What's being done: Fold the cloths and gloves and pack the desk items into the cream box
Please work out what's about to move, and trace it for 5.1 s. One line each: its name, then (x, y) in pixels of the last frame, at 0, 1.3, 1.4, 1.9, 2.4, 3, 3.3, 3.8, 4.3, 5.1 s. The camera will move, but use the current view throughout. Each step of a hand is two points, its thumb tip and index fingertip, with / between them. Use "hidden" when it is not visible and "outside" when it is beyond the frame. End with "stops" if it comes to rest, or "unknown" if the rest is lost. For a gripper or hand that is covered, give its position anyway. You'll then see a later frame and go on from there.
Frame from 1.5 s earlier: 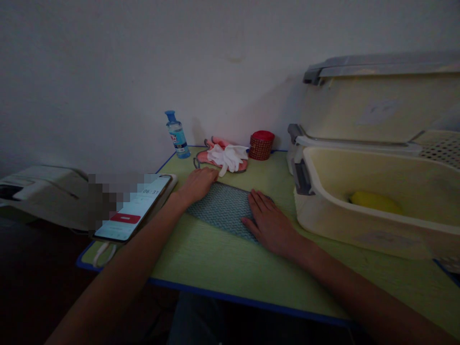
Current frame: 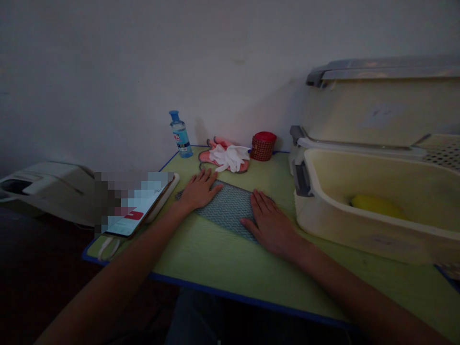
grey-green woven cloth with loop: (226, 208) (226, 207) (227, 207) (227, 207) (227, 208) (237, 203) (243, 200) (251, 195) (246, 201) (249, 198)
left hand: (221, 185)/(217, 172) (215, 205)/(212, 187) (215, 205)/(212, 187) (215, 205)/(212, 187) (215, 205)/(212, 187) (224, 214)/(235, 198) (247, 213)/(250, 195) (265, 214)/(267, 195) (235, 215)/(239, 196) (227, 215)/(237, 202)
right hand: (239, 218)/(251, 195) (242, 240)/(248, 199) (246, 248)/(249, 201) (259, 244)/(253, 239) (269, 236)/(261, 242) (264, 218)/(262, 219) (264, 208)/(261, 200) (264, 208)/(260, 197) (254, 213)/(245, 206) (236, 229)/(226, 226)

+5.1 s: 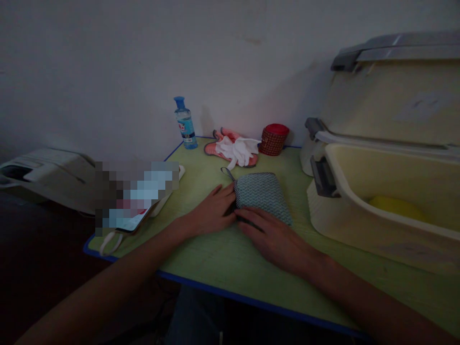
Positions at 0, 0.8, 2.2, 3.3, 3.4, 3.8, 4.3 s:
left hand: (235, 212)/(246, 199) (235, 194)/(241, 191) (240, 200)/(247, 190) (273, 200)/(280, 192) (274, 201)/(280, 191) (276, 205)/(279, 192) (265, 200)/(268, 200)
right hand: (246, 228)/(235, 224) (251, 228)/(240, 223) (247, 232)/(237, 227) (245, 237)/(251, 208) (245, 238)/(251, 209) (251, 235)/(253, 213) (286, 219)/(262, 208)

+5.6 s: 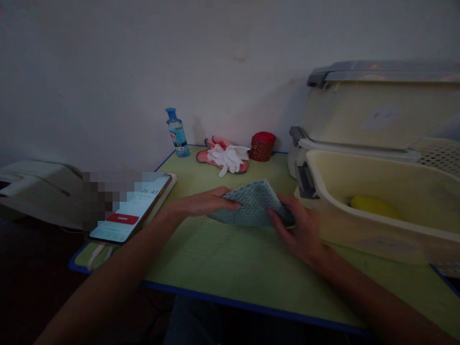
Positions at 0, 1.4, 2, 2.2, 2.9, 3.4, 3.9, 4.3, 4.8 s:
right hand: (271, 209)/(270, 203) (255, 222)/(247, 223) (244, 236)/(249, 226) (243, 241)/(249, 227) (243, 240)/(243, 244) (242, 244)/(243, 240) (244, 238)/(244, 242) (249, 237)/(244, 239) (254, 223)/(249, 222)

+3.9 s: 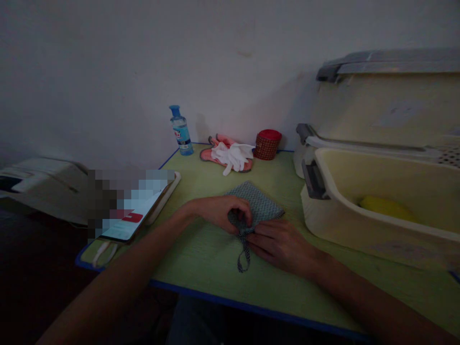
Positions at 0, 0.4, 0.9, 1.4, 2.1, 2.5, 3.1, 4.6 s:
left hand: (236, 234)/(248, 229) (242, 241)/(248, 228) (250, 249)/(248, 224) (253, 223)/(249, 221) (253, 210)/(254, 213) (247, 236)/(255, 226) (257, 229)/(262, 207) (253, 210)/(253, 191)
right hand: (249, 238)/(248, 242) (254, 237)/(249, 239) (259, 224)/(254, 222) (260, 216)/(256, 219) (263, 217)/(262, 215) (265, 216)/(262, 220) (270, 229)/(262, 230) (255, 235)/(253, 225)

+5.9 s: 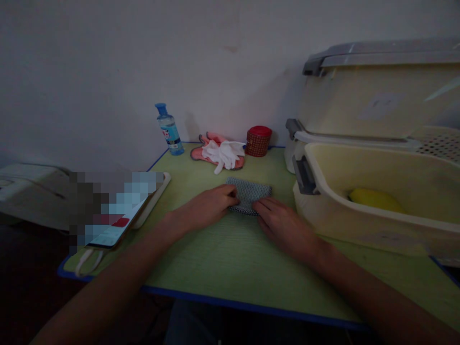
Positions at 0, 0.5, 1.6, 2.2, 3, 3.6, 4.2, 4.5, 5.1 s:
grey-green woven cloth with loop: (246, 196) (242, 209) (244, 208) (243, 207) (242, 207) (250, 208) stops
left hand: (229, 204)/(241, 206) (231, 203)/(227, 211) (233, 196)/(232, 200) (230, 193)/(231, 196) (231, 193)/(235, 191) (251, 212)/(247, 192) (251, 218)/(247, 193) (252, 218)/(247, 194) (253, 223)/(247, 196)
right hand: (262, 215)/(253, 215) (258, 207)/(256, 214) (258, 197)/(257, 207) (261, 199)/(259, 205) (261, 200)/(256, 201) (260, 204)/(251, 199) (252, 211)/(248, 193) (251, 212)/(248, 193) (250, 219)/(246, 196)

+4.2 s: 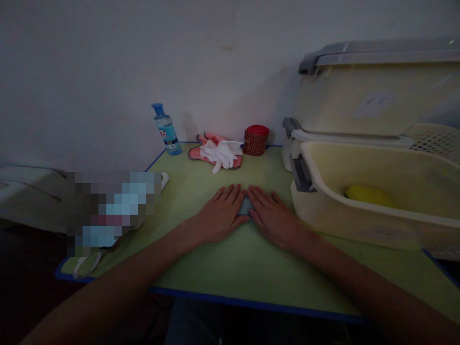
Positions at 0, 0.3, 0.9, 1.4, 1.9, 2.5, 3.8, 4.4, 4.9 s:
grey-green woven cloth with loop: (245, 206) (246, 206) (245, 207) (245, 208) (245, 209) (238, 210) (245, 209) (245, 209) (246, 193)
left hand: (250, 216)/(245, 192) (250, 217)/(245, 192) (252, 222)/(245, 195) (250, 223)/(244, 192) (250, 224)/(244, 192) (240, 228)/(237, 189) (248, 242)/(244, 196) (241, 224)/(243, 197) (232, 194)/(234, 191)
right hand: (250, 210)/(246, 192) (249, 211)/(246, 192) (248, 218)/(244, 195) (247, 218)/(243, 195) (248, 221)/(245, 195) (243, 245)/(236, 208) (246, 241)/(246, 199) (257, 221)/(248, 200) (257, 201)/(253, 200)

